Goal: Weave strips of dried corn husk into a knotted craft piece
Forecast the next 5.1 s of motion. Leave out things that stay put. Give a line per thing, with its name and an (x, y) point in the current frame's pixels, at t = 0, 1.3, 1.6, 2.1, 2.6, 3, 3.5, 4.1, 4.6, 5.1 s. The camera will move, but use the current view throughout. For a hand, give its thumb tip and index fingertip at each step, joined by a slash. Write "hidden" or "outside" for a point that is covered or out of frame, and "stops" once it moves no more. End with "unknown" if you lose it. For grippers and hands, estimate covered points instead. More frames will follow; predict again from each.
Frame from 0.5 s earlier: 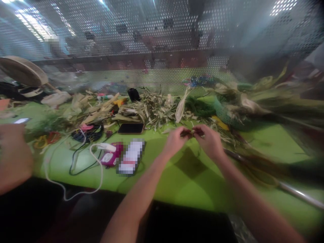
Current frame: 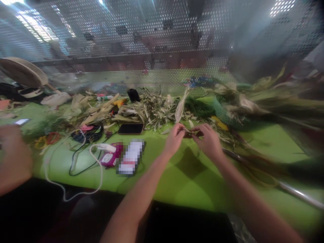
left hand: (185, 130)/(185, 131) (187, 129)/(187, 131) (187, 128)/(186, 131) (183, 126)/(181, 131) (189, 133)/(192, 133) (192, 134)/(196, 133) (194, 138)/(196, 138) (193, 134)/(192, 136) (188, 129)/(187, 133) (192, 132)/(193, 136)
right hand: (194, 135)/(192, 132) (195, 129)/(196, 129) (192, 133)/(193, 134) (196, 133)/(197, 136) (190, 134)/(194, 134) (197, 130)/(199, 136) (193, 132)/(194, 130) (199, 127)/(200, 124) (196, 131)/(198, 133) (194, 131)/(195, 133)

